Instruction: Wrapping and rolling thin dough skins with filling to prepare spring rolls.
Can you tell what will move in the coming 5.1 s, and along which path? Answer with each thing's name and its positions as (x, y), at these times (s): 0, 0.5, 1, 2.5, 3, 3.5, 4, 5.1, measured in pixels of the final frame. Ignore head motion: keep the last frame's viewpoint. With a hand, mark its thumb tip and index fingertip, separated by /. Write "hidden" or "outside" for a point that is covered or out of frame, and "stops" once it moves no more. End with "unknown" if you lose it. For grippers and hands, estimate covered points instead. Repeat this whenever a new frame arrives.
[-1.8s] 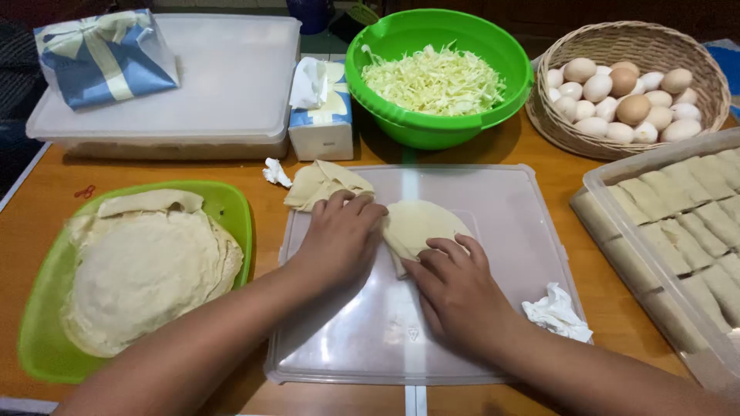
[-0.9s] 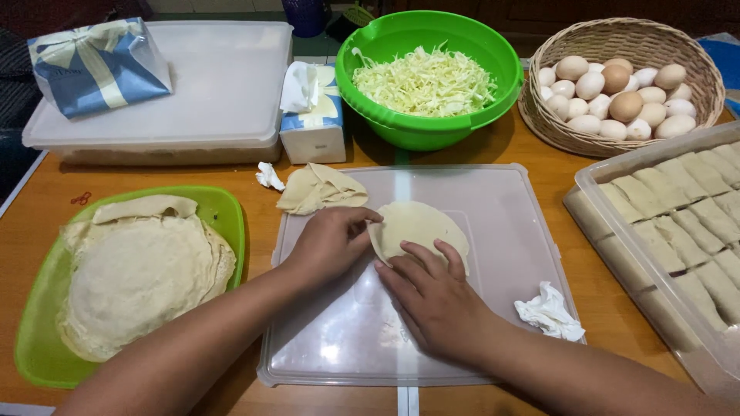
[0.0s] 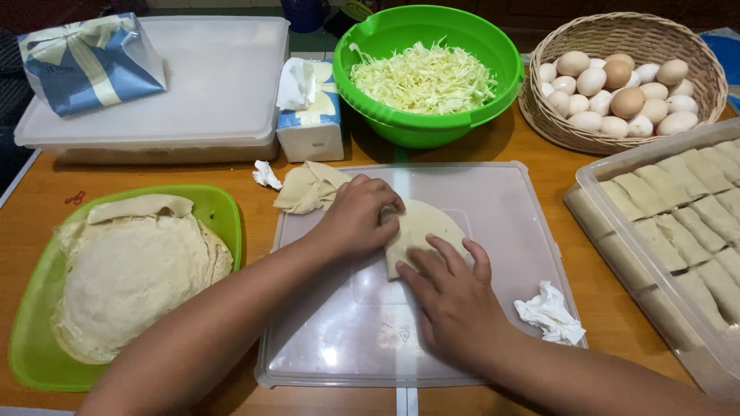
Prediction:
thin dough skin spring roll: (423, 233) (426, 234) (426, 233) (426, 238) (424, 251) (414, 245) stops
left hand: (391, 224)/(399, 211) (380, 267)/(409, 234) (388, 265)/(413, 227) (411, 256)/(420, 235) (436, 231)/(467, 222) (422, 224)/(434, 222) (426, 222)/(438, 219) (434, 226)/(447, 225)
right hand: (424, 303)/(401, 265) (425, 305)/(402, 267) (423, 306)/(398, 263) (462, 253)/(476, 256) (454, 249)/(461, 245) (439, 251)/(458, 228) (439, 256)/(457, 256) (443, 259)/(457, 253)

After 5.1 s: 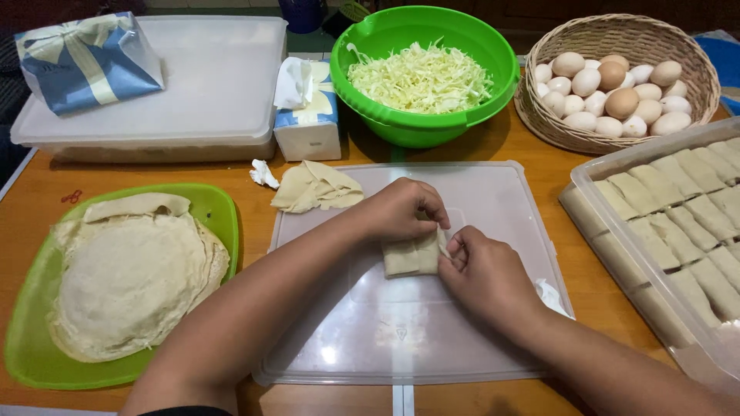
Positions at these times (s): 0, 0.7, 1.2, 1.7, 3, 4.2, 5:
thin dough skin spring roll: (413, 248) (417, 250) (436, 250) (428, 240) (411, 245) (407, 241) (406, 240)
left hand: (433, 226)/(445, 226) (428, 232)/(436, 227) (423, 241)/(438, 242) (408, 260)/(439, 262) (408, 244)/(414, 232) (387, 231)/(409, 221) (380, 214)/(394, 210)
right hand: (442, 260)/(455, 254) (453, 253)/(462, 255) (462, 256)/(466, 243) (452, 256)/(459, 236) (428, 278)/(419, 249) (424, 294)/(407, 263) (424, 295)/(406, 269)

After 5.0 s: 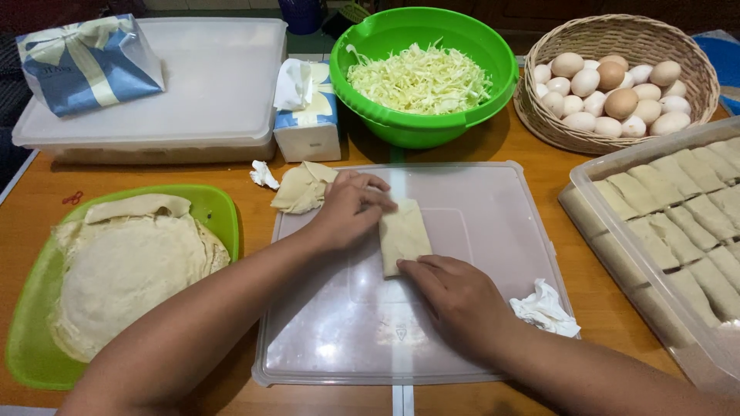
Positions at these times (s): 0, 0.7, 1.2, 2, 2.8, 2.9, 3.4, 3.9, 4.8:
left hand: (379, 211)/(393, 208) (393, 240)/(418, 214) (376, 239)/(406, 220) (399, 227)/(419, 202) (383, 268)/(404, 249) (379, 289)/(405, 261) (387, 283)/(401, 262) stops
right hand: (423, 291)/(405, 265) (416, 294)/(403, 268) (421, 289)/(404, 263) (415, 290)/(401, 266) (422, 276)/(416, 251) (417, 283)/(409, 264) (434, 278)/(424, 268) (459, 257)/(424, 218) (450, 215)/(412, 198)

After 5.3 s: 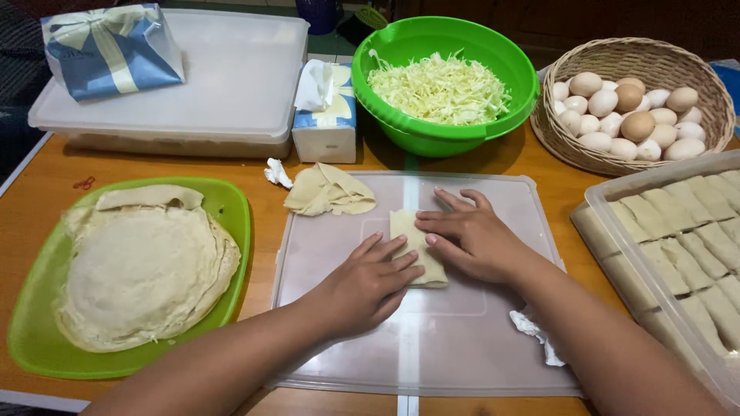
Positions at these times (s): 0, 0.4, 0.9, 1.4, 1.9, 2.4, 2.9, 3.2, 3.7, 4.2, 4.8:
thin dough skin spring roll: (417, 247) (416, 246) (413, 240) (413, 240) (412, 240) (413, 241) (413, 239) (414, 237) (412, 225) (413, 225) (416, 218)
left hand: (400, 293)/(421, 270) (404, 292)/(422, 272) (406, 290)/(410, 267) (406, 271)/(406, 258) (392, 253)/(399, 234) (398, 267)/(402, 239) (398, 270)/(403, 239) (401, 262)/(402, 234) (396, 263)/(399, 231) (399, 263)/(400, 215) (404, 232)/(405, 208)
right hand: (432, 242)/(422, 229) (452, 253)/(422, 242) (436, 310)/(414, 254) (432, 269)/(422, 259) (429, 242)/(419, 231) (430, 242)/(423, 237) (431, 261)/(423, 240) (431, 260)/(423, 237) (430, 230)/(425, 220) (428, 228)/(420, 215) (428, 229)/(420, 204)

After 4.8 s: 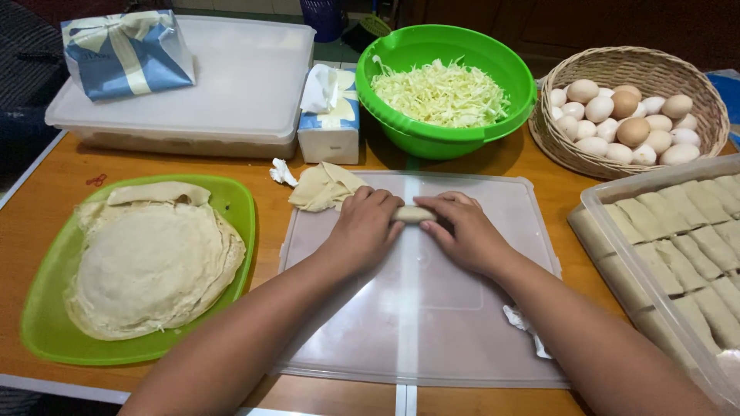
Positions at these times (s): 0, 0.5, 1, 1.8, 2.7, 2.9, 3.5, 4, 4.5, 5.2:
thin dough skin spring roll: (413, 215) (419, 213) (416, 206) (419, 208) (420, 204) (418, 205) (417, 214) (416, 217) (422, 212) (433, 218)
left hand: (401, 228)/(402, 205) (407, 213)/(408, 198) (389, 217)/(410, 187) (409, 210)/(416, 195) (405, 204)/(410, 192) (403, 206)/(404, 197) (406, 209)/(404, 203) (409, 210)/(412, 203) (408, 207)/(409, 201) (401, 210)/(404, 181)
right hand: (425, 226)/(417, 201) (432, 214)/(429, 199) (430, 223)/(424, 195) (441, 208)/(429, 199) (443, 210)/(433, 196) (436, 216)/(430, 199) (437, 220)/(434, 211) (431, 226)/(421, 209) (432, 224)/(425, 187) (429, 224)/(422, 210)

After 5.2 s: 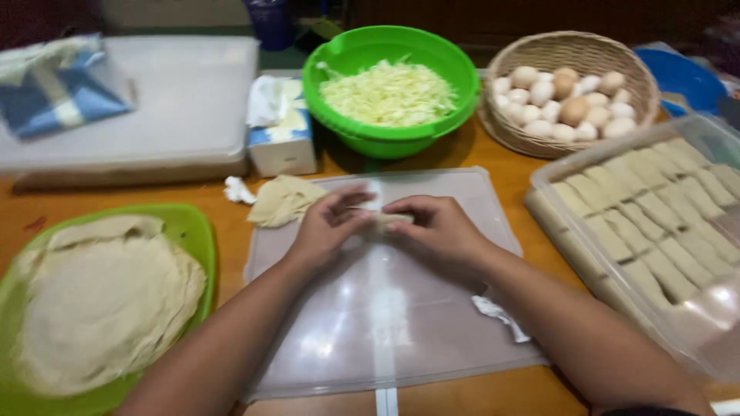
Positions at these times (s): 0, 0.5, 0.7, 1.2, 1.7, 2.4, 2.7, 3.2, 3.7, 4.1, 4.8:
thin dough skin spring roll: (391, 222) (613, 161) (693, 165) (736, 227) (713, 233) (713, 231) outside stops
pale rolled spring roll: hidden hidden (636, 281) (636, 281) (636, 281) (636, 281) (636, 281) (631, 282) (633, 276) (634, 278) (639, 267)
left hand: (364, 216)/(364, 186) (351, 204)/(368, 201) (350, 205)/(366, 204) (333, 199)/(359, 208) (320, 196)/(351, 210) (323, 194)/(354, 206) stops
right hand: (392, 227)/(384, 214) (575, 175)/(566, 146) (682, 165)/(669, 150) outside/(733, 221) (718, 228)/(713, 230) (724, 228)/(719, 236) (695, 224)/(689, 223) (628, 281)/(626, 257) (626, 287)/(623, 252) (641, 278)/(637, 236) (647, 298)/(637, 265)

